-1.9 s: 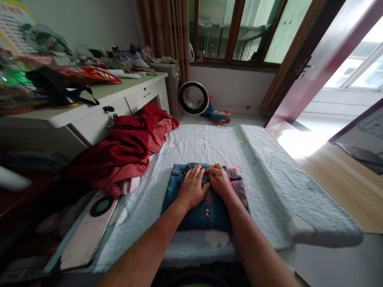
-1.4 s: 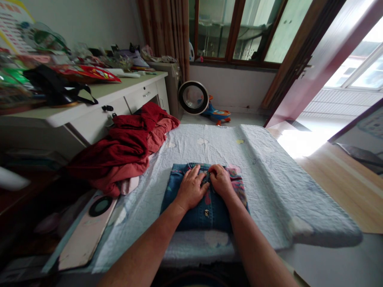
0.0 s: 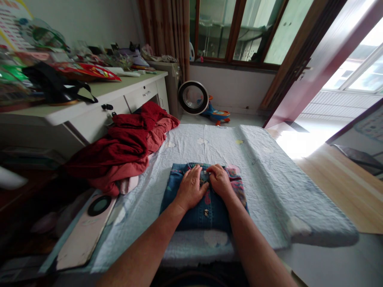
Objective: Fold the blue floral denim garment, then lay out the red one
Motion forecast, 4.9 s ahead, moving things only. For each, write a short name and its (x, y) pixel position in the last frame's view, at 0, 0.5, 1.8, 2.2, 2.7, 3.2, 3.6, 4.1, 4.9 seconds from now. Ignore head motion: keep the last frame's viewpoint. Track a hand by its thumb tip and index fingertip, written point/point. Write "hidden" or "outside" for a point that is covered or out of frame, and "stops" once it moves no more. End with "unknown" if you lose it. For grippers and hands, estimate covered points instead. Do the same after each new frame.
left hand: (207, 183)/(203, 168) (207, 183)/(203, 168) (202, 177)/(201, 166) (181, 174)/(181, 167) (181, 170)/(182, 169) (180, 168)/(180, 167) (187, 170)/(185, 163) (196, 185)/(197, 171) (195, 184)/(191, 169)
right hand: (212, 175)/(205, 174) (211, 177)/(206, 180) (215, 174)/(215, 170) (223, 179)/(228, 173) (223, 178)/(228, 175) (227, 175)/(230, 176) (226, 173)/(229, 166) (212, 181)/(213, 172) (222, 183)/(224, 171)

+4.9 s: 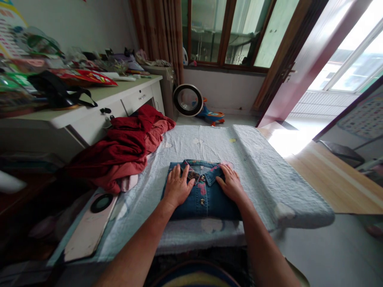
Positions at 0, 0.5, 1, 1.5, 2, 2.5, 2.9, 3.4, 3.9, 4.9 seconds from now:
blue floral denim shirt: (202, 191) (202, 190) (201, 191) (201, 190) (214, 185) (280, 156) (292, 154) (284, 156) (287, 157) (281, 156)
left hand: (192, 179)/(188, 166) (179, 176)/(170, 164) (180, 178)/(175, 174) (178, 180)/(177, 174) (190, 174)/(195, 175) (252, 149)/(251, 146) (272, 147)/(271, 144) (268, 153)/(259, 140) (271, 167)/(266, 156) (192, 179)/(193, 169)
right hand: (217, 177)/(218, 166) (229, 175)/(234, 167) (230, 181)/(233, 184) (226, 180)/(227, 185) (244, 183)/(239, 174) unknown

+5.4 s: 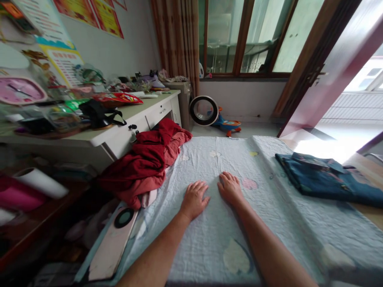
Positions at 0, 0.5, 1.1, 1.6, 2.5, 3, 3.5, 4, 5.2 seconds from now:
dark red garment: (145, 155) (145, 155) (148, 157) (150, 160) (153, 158) (169, 161) (174, 160) (176, 163) (188, 165)
left hand: (208, 198)/(209, 188) (207, 197)/(209, 188) (164, 172)/(163, 166) (184, 181)/(185, 168) (168, 171)/(173, 168) (204, 182)/(207, 183) (188, 184)/(187, 174) (157, 178)/(156, 170) (197, 189)/(201, 180)
right hand: (219, 183)/(219, 177) (220, 183)/(219, 176) (219, 183)/(219, 176) (220, 183)/(219, 176) (220, 183)/(219, 176) (217, 185)/(217, 170) (212, 187)/(208, 185) (210, 189)/(204, 178) (210, 189)/(209, 178)

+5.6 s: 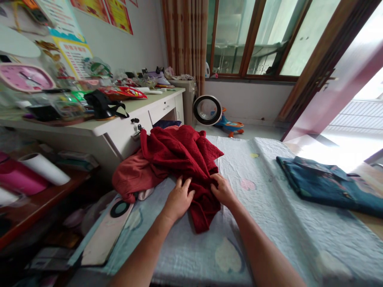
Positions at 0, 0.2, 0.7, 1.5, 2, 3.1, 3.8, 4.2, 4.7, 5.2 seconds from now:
dark red garment: (187, 161) (189, 162) (190, 161) (192, 162) (192, 161) (195, 169) (200, 176) (201, 175) (207, 181) (210, 189)
left hand: (192, 190)/(191, 177) (206, 198)/(202, 184) (190, 180)/(192, 166) (195, 191)/(199, 193) (196, 187)/(198, 168) (219, 208)/(216, 208) (196, 172)/(202, 153) (199, 168)/(199, 167) (220, 192)/(214, 185) (209, 177)/(212, 155)
right hand: (213, 186)/(208, 180) (221, 182)/(216, 176) (225, 176)/(223, 170) (227, 182)/(224, 173) (220, 183)/(221, 172) (238, 178)/(233, 170) (224, 184)/(228, 167) (229, 186)/(227, 172) (242, 177)/(243, 164) (225, 179)/(234, 161)

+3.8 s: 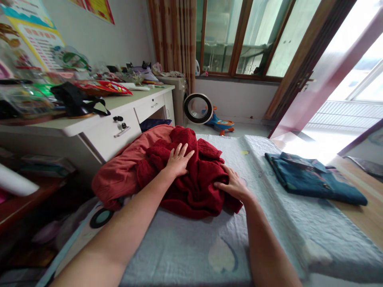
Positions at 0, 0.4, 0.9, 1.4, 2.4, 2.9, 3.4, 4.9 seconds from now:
dark red garment: (191, 175) (192, 174) (198, 180) (202, 188) (210, 195) (203, 195) stops
salmon pink garment: (124, 169) (124, 169) (124, 169) (124, 169) (124, 169) (139, 159) hidden (136, 153)
left hand: (187, 172)/(193, 152) (190, 167)/(190, 166) (212, 190)/(206, 184) (201, 176)/(203, 153) (215, 183)/(212, 180) (179, 158)/(182, 149) unknown
right hand: (216, 182)/(220, 165) (220, 184)/(219, 170) (233, 174)/(234, 161) (216, 178)/(226, 159) (236, 174)/(232, 164) (231, 174)/(230, 165) stops

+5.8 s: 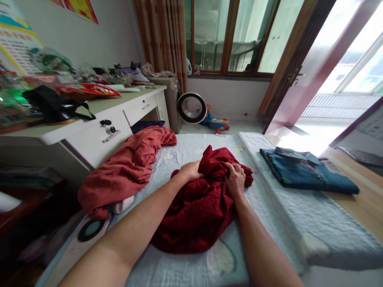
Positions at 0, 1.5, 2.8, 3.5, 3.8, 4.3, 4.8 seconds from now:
dark red garment: (202, 199) (197, 194) (194, 192) (193, 187) (193, 187) (198, 179) (199, 179)
left hand: (204, 177)/(203, 166) (178, 172)/(173, 168) (204, 170)/(200, 157) (189, 155)/(180, 144) (171, 157)/(167, 146) (153, 155)/(153, 147) (183, 188)/(185, 175)
right hand: (228, 175)/(225, 164) (223, 176)/(224, 165) (219, 170)/(225, 179) (224, 168)/(227, 165) (221, 178)/(224, 165) (245, 164)/(249, 164) (231, 166)/(235, 161)

